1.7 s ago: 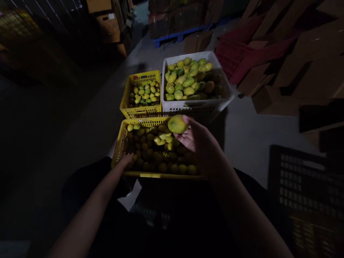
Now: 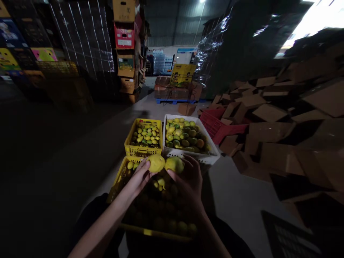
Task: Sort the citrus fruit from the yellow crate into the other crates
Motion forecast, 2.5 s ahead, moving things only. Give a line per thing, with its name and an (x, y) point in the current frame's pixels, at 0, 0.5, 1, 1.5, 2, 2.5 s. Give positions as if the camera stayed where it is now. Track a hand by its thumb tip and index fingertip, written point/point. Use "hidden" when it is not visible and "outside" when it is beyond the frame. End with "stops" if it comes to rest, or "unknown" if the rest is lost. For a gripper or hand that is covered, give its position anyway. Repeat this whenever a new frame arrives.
green-yellow lemon: (174, 166) (173, 169) (168, 170) (168, 168) (158, 164) (150, 161)
yellow lemon: (155, 163) (156, 167) (153, 165) (148, 167) (148, 171) (158, 172)
left hand: (151, 160)/(153, 158) (150, 158)/(161, 168) (148, 156)/(158, 168) (143, 162)/(152, 162) (144, 161)/(153, 165) (152, 164)/(153, 162)
right hand: (169, 170)/(182, 156) (166, 172)/(178, 160) (172, 161)/(167, 165) (171, 160)/(168, 158) (147, 180)/(151, 162) (153, 176)/(160, 163)

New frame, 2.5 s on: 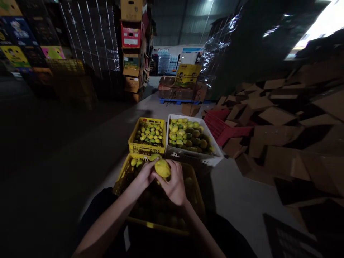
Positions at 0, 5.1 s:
left hand: (157, 161)/(158, 159) (145, 174)/(141, 176)
right hand: (157, 172)/(165, 160) (159, 191)/(161, 185)

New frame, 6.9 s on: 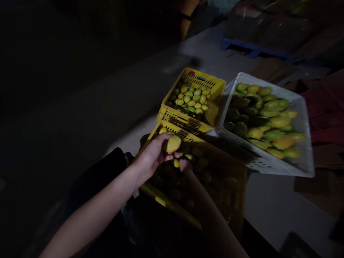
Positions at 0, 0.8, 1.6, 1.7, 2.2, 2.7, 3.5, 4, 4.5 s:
small yellow lemon: (173, 144) (211, 169) (249, 180) (251, 185) (228, 200) (206, 189) (201, 176) (210, 189) (210, 170)
large bumpy green-yellow lemon: hidden (253, 205) (278, 225) (295, 237) (254, 213) (241, 221) (229, 209) (231, 195) (236, 202)
left hand: (171, 136)/(175, 139) (208, 158)/(224, 163) (241, 171)/(263, 183) (242, 182)/(267, 180) (238, 180)/(241, 196) (218, 163)/(220, 169) (198, 153)/(214, 164) (202, 157)/(217, 163) (208, 158)/(217, 166)
right hand: (174, 161)/(174, 163) (266, 211)/(250, 201) (327, 219)/(299, 205) outside/(309, 209) (304, 219)/(267, 192) (265, 215)/(250, 198) (266, 201)/(233, 186) (253, 185)/(240, 180) (264, 193)/(247, 187)

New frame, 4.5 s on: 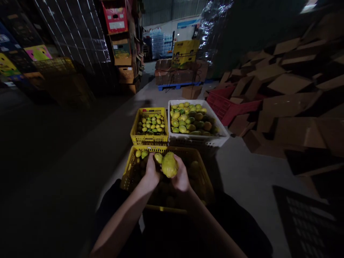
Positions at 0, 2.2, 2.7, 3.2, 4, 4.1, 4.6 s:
large bumpy green-yellow lemon: (169, 165) (183, 196) hidden hidden hidden hidden hidden
left hand: (155, 152)/(159, 153) (147, 150)/(150, 149) (138, 148)/(140, 147) (139, 150)/(141, 148) (139, 147)/(142, 146) (138, 147)/(141, 146) (140, 146)/(144, 146)
right hand: (174, 153)/(170, 155) (181, 193)/(181, 191) (198, 119)/(195, 120) unknown

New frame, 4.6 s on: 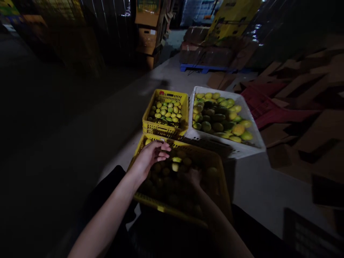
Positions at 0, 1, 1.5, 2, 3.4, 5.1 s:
large oval green-yellow lemon: hidden (238, 169) (272, 174) (271, 171) (232, 160) (214, 163)
pale yellow lemon: hidden hidden hidden (191, 156) (194, 144) (182, 148)
left hand: (162, 144)/(167, 145) (170, 181)/(167, 182) unknown

